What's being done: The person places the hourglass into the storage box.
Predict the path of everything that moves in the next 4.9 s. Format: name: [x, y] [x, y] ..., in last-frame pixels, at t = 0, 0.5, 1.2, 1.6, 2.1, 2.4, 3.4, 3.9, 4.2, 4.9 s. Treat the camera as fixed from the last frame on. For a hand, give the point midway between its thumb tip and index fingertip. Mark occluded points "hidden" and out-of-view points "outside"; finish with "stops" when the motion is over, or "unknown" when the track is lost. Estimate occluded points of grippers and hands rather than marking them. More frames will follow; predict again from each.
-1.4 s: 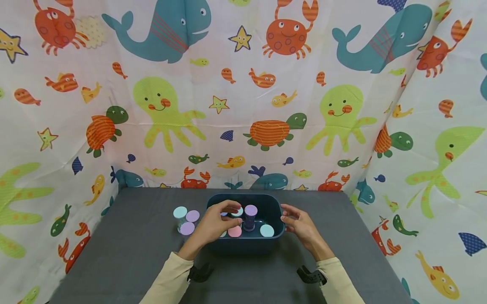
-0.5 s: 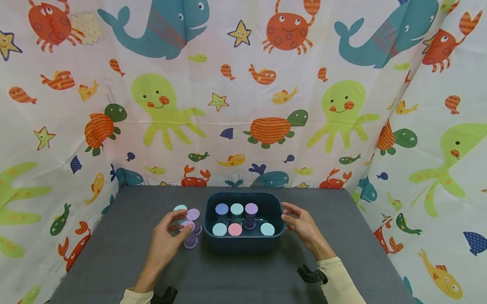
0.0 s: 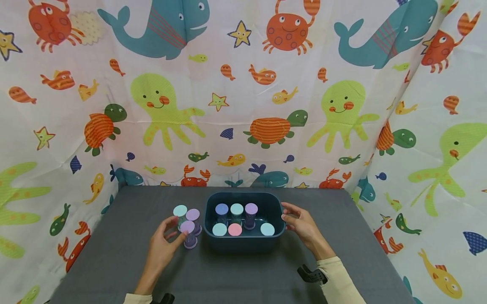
purple hourglass: [189, 234] [189, 234] [188, 237] [182, 239] [177, 236] [177, 228] [223, 204] [246, 210] [250, 214] [252, 222]
left hand: [186, 222] [190, 226] [191, 228] [186, 230] [180, 225] [180, 218] [229, 195] [250, 202] [255, 207] [258, 217]

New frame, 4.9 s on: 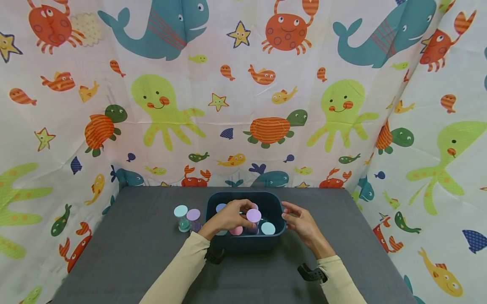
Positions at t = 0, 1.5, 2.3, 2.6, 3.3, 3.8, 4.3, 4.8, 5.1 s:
left hand: [258, 216] [254, 229] [257, 222] [251, 216] [220, 208] [194, 202] [176, 201] [178, 205] [182, 209]

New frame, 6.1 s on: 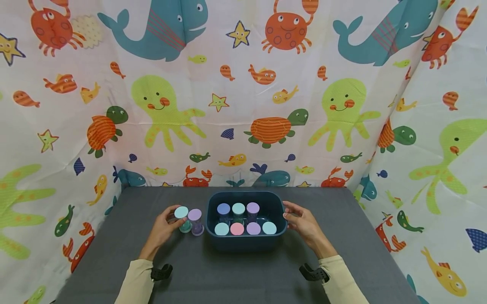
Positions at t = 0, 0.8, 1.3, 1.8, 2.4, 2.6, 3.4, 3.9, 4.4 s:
mint green hourglass: [183, 220] [178, 210] [177, 205] [184, 197] [202, 191] [211, 189] [245, 193] [258, 197] [264, 202]
left hand: [186, 212] [181, 202] [180, 196] [186, 187] [205, 180] [215, 179] [248, 184] [262, 187] [269, 192]

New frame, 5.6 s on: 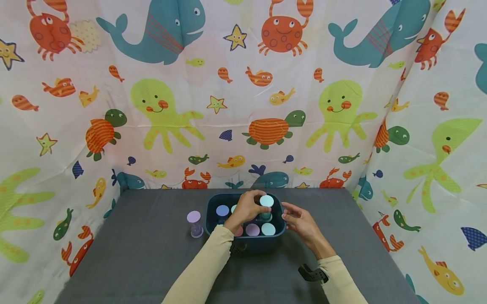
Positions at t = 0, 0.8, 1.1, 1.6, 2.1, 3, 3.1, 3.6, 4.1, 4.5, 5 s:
left hand: [270, 201] [269, 207] [269, 210] [269, 211] [268, 210] [256, 207] [252, 207] [225, 203] [200, 208] [195, 210] [195, 213]

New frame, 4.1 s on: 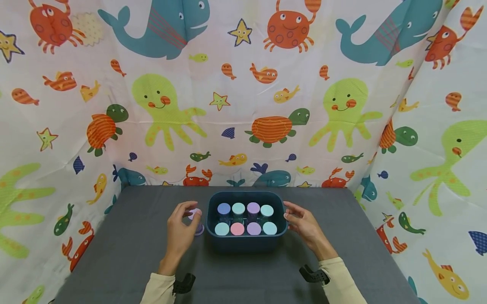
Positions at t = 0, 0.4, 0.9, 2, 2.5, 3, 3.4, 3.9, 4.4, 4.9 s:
purple hourglass: [196, 222] [196, 222] [196, 222] [195, 224] [192, 219] [190, 214] [188, 209] [192, 203] [210, 198] [228, 199]
left hand: [202, 206] [197, 208] [197, 211] [198, 215] [195, 210] [191, 204] [189, 198] [192, 191] [212, 187] [231, 188]

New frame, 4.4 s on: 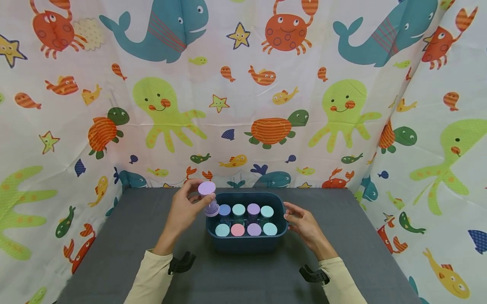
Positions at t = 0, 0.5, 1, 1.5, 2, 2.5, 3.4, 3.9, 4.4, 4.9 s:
purple hourglass: [209, 198] [227, 200] [243, 202] [245, 207] [246, 208] [247, 212] [247, 219] stops
left hand: [212, 188] [231, 189] [247, 192] [251, 198] [251, 199] [251, 206] [251, 215] [250, 217] [250, 218] [248, 212]

